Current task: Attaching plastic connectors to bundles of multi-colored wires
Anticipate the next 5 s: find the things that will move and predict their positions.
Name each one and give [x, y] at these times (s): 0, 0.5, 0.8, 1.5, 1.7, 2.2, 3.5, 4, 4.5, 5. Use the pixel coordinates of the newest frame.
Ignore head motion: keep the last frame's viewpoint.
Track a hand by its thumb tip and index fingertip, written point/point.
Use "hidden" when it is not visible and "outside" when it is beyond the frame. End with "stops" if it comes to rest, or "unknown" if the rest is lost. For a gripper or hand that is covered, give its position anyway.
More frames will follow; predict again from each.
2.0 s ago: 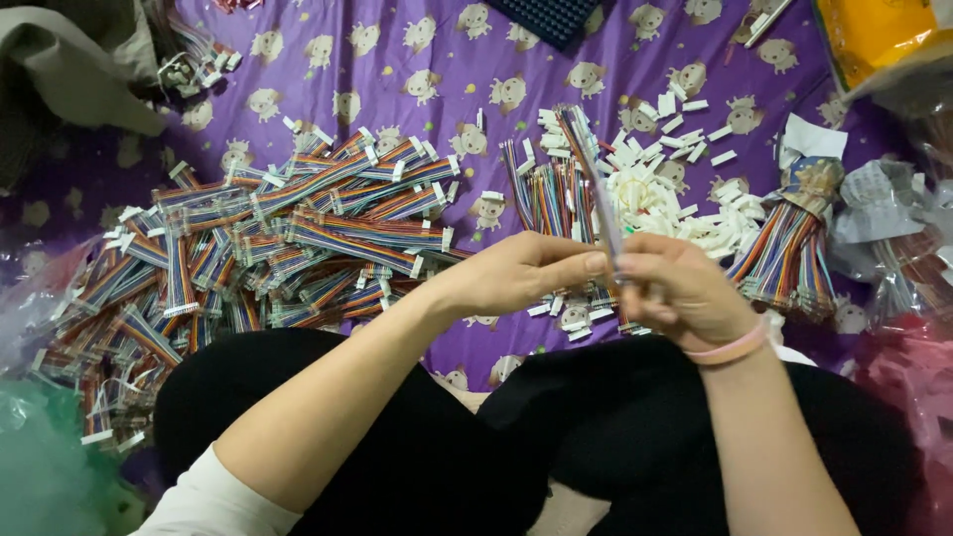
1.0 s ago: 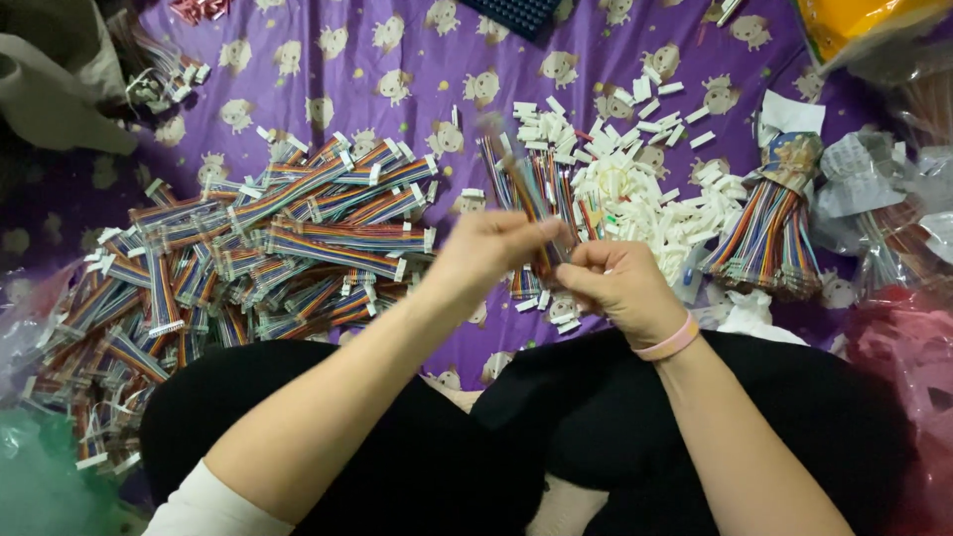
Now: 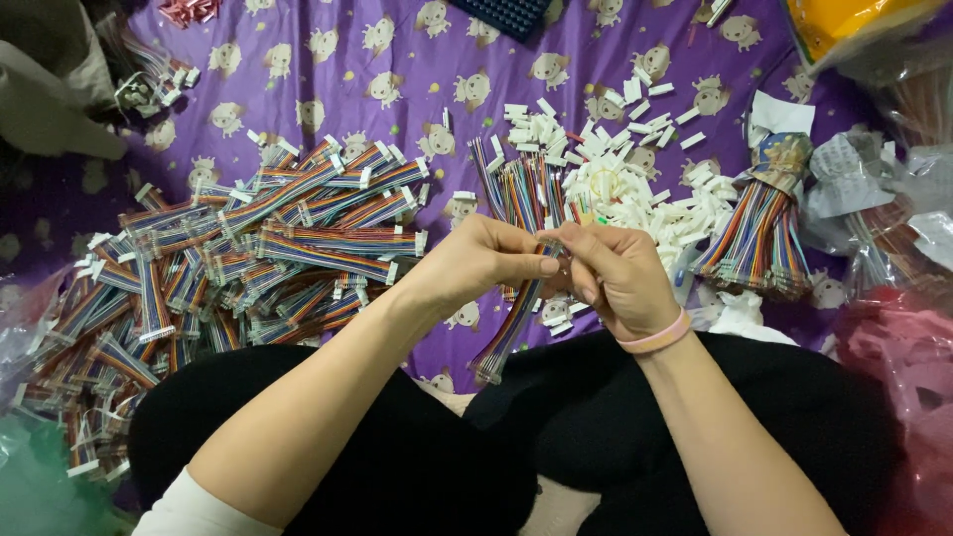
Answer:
multi-colored ribbon wire bundle: [517, 316] [510, 324] [500, 296] [483, 276] [475, 279] [490, 296] [461, 298] stops
small white plastic connector: hidden hidden hidden [575, 255] [564, 257] [565, 262] [545, 277] [540, 277] stops
left hand: [553, 269]/[546, 275] [557, 273]/[539, 283] [567, 255]/[570, 256] [538, 224]/[544, 231] [542, 237]/[543, 244] [558, 270]/[563, 273] [527, 296]/[525, 299] [523, 297]/[518, 300] [519, 301]/[517, 302] [516, 291]/[514, 295]
right hand: [555, 231]/[543, 239] [555, 226]/[537, 237] [567, 219]/[563, 241] [581, 239]/[562, 219] [566, 247]/[555, 228] [561, 255]/[550, 232] [554, 282]/[538, 262] [546, 286]/[532, 267] [545, 287]/[531, 268] [537, 285]/[532, 269]

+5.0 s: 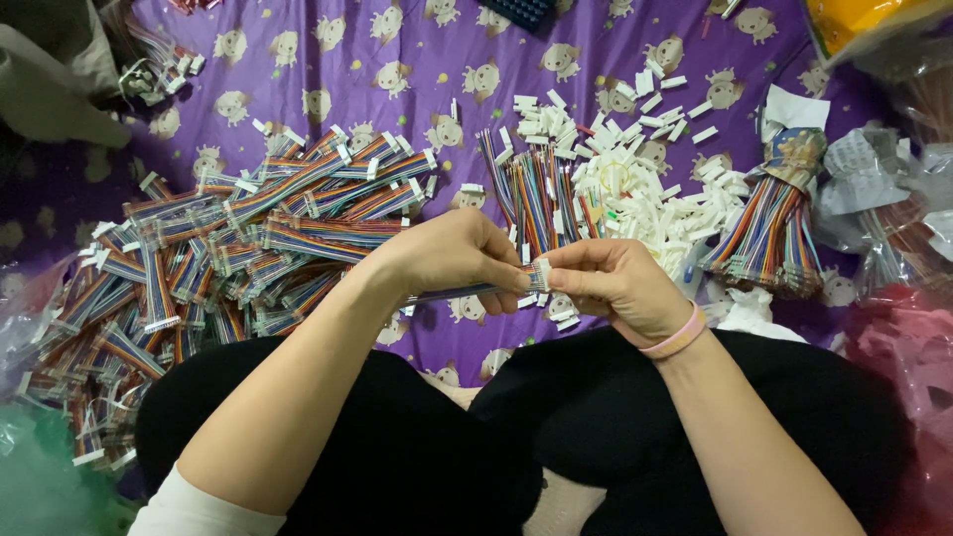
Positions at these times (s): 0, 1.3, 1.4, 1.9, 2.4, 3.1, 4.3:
multi-colored ribbon wire bundle: [462, 290] [460, 288] [459, 287] [471, 270] [476, 269] [484, 244] [337, 263]
small white plastic connector: [543, 274] [538, 274] [539, 275] [547, 255] [549, 255] [564, 238] hidden
left hand: [525, 285]/[523, 289] [524, 281]/[520, 300] [520, 279]/[518, 296] [526, 266]/[510, 280] [531, 272]/[514, 283] [538, 253]/[526, 249] [554, 238]/[546, 260]
right hand: [546, 280]/[541, 263] [535, 278]/[536, 262] [535, 278]/[538, 265] [547, 258]/[546, 248] [547, 258]/[544, 248] [570, 247]/[562, 242] [577, 230]/[576, 252]

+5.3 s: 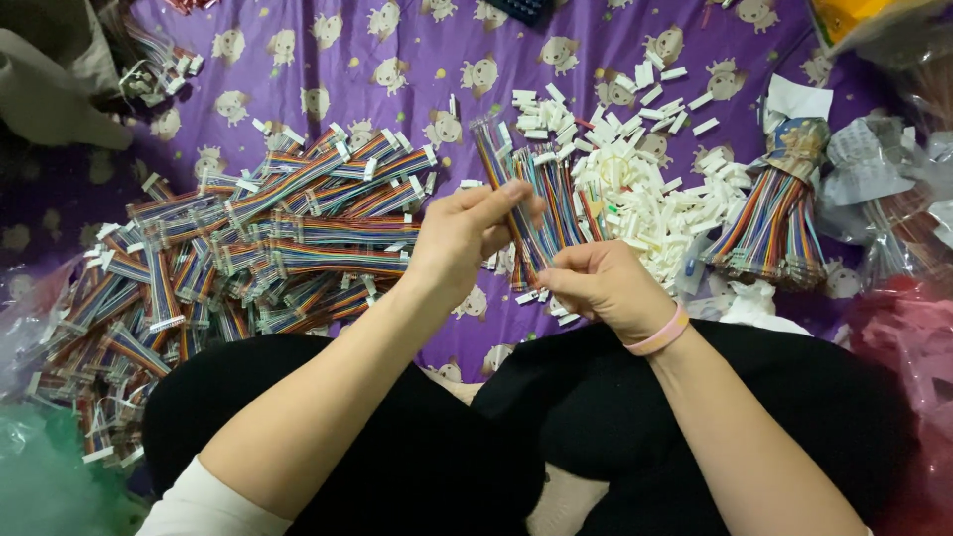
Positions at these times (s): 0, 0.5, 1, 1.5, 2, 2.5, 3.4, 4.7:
multi-colored ribbon wire bundle: [509, 201] [497, 215] [523, 312] [523, 316] [503, 278] [499, 282] [502, 280] [471, 288]
small white plastic connector: hidden hidden hidden hidden [575, 242] [589, 230] [583, 242] [560, 266]
left hand: [523, 180]/[534, 195] [472, 138]/[488, 144] [561, 258]/[560, 265] [569, 258]/[560, 264] [566, 232]/[568, 234] [561, 246]/[569, 245] [568, 258]/[574, 252] [538, 284]/[536, 286]
right hand: [535, 276]/[543, 288] [532, 287]/[533, 294] [567, 218]/[558, 227] [553, 223]/[549, 225] [584, 242]/[570, 215] [574, 246]/[564, 212] [564, 256]/[549, 241] [570, 270]/[552, 253]

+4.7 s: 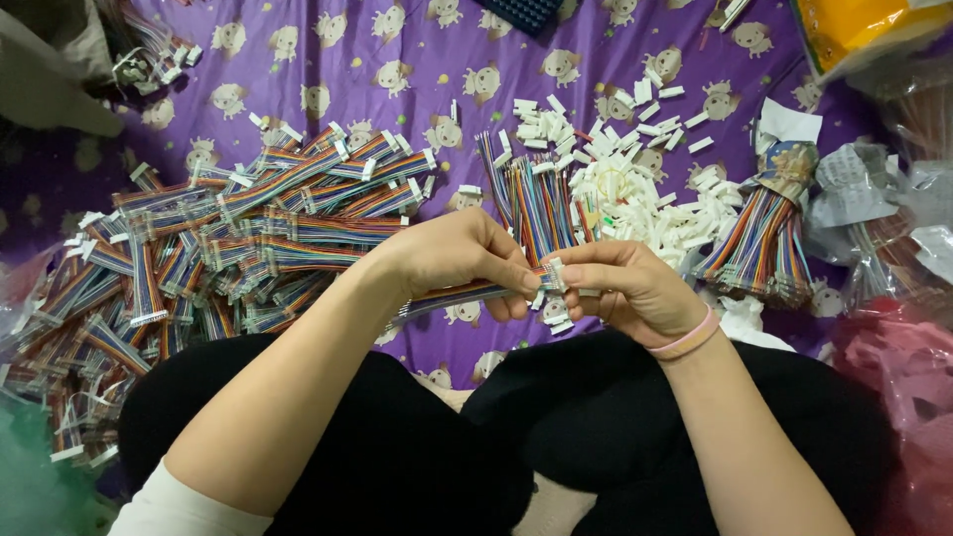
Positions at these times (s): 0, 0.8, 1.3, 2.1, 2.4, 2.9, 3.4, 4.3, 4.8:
multi-colored ribbon wire bundle: [469, 293] [469, 299] [468, 298] [466, 305] [467, 296] [484, 285] [476, 298] [484, 273] [477, 274]
small white plastic connector: [558, 274] [549, 276] [550, 274] [540, 281] [542, 273] [553, 267] [549, 266] stops
left hand: [538, 291]/[535, 293] [530, 292]/[527, 296] [533, 293]/[527, 296] [530, 296]/[523, 299] [540, 285]/[539, 297] [519, 259]/[519, 274] [530, 269]/[534, 277] [535, 269]/[525, 282] [533, 269]/[523, 273]
right hand: [568, 278]/[550, 261] [552, 278]/[542, 263] [551, 278]/[544, 262] [538, 285]/[536, 272] [540, 278]/[541, 264] [549, 267]/[551, 254] [546, 271]/[547, 260] [552, 263]/[550, 254] [546, 263]/[544, 254]

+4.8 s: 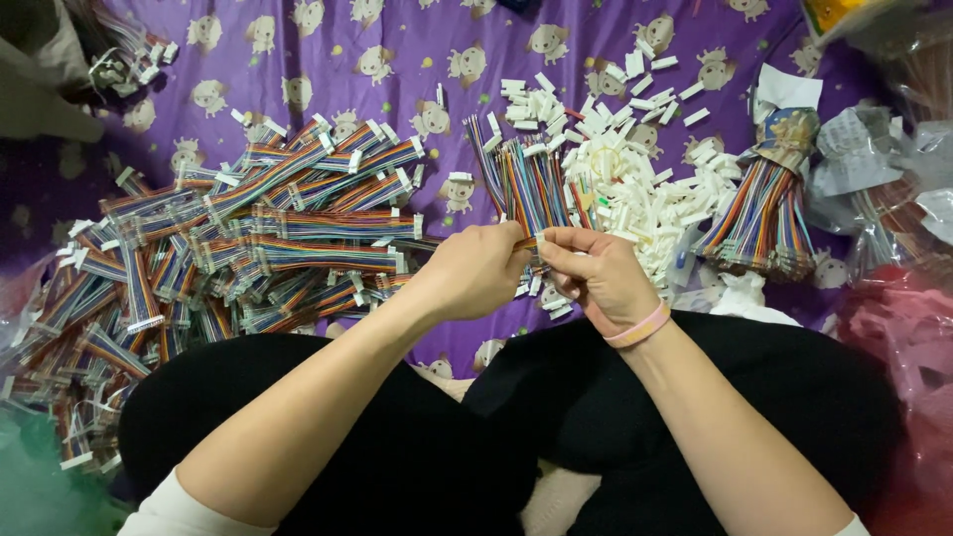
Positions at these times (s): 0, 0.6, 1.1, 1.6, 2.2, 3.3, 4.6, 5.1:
multi-colored ribbon wire bundle: [465, 265] [464, 260] [334, 259] [320, 254] stops
multi-colored ribbon wire bundle: hidden hidden [588, 239] [592, 235] [593, 206] [526, 158] [510, 301] [515, 305]
small white plastic connector: [541, 246] [541, 240] [401, 267] [400, 254] [399, 238] stops
left hand: [526, 255]/[517, 260] [525, 254]/[513, 260] [408, 224]/[390, 208] [476, 251]/[464, 233] [559, 269]/[498, 289] [554, 232]/[545, 257] [560, 241]/[561, 246] [559, 244]/[567, 247]
right hand: [539, 248]/[537, 239] [543, 242]/[543, 234] [594, 255]/[615, 268] [598, 297]/[633, 285] [616, 238]/[651, 255] [539, 262]/[547, 278] [562, 210]/[556, 227] [571, 205]/[555, 220]

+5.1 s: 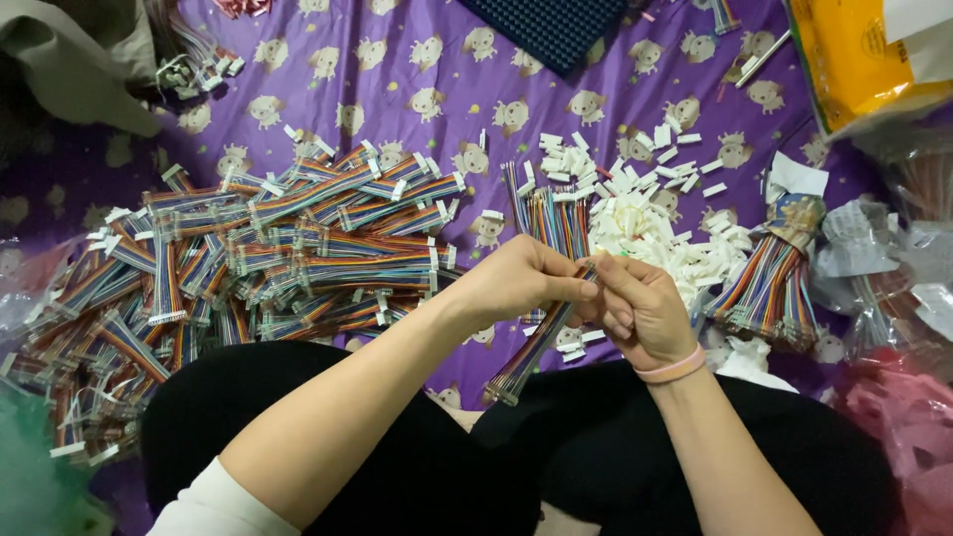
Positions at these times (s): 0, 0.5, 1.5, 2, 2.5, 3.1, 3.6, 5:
multi-colored ribbon wire bundle: [539, 342] [533, 342] [526, 311] [508, 302] [511, 305] [517, 305] [518, 300] [496, 306]
small white plastic connector: hidden hidden hidden [599, 263] [592, 267] [591, 272] [590, 278] [578, 300]
left hand: [588, 290]/[594, 293] [579, 290]/[581, 295] [596, 273]/[599, 277] [579, 272]/[580, 270] [579, 278]/[579, 278] [590, 290]/[591, 287] [591, 287]/[595, 284] [559, 311]/[559, 308]
right hand: [604, 255]/[586, 267] [593, 255]/[582, 266] [607, 239]/[587, 269] [605, 259]/[590, 253] [597, 277]/[580, 259] [595, 282]/[583, 268] [599, 262]/[589, 260] [583, 304]/[573, 290]

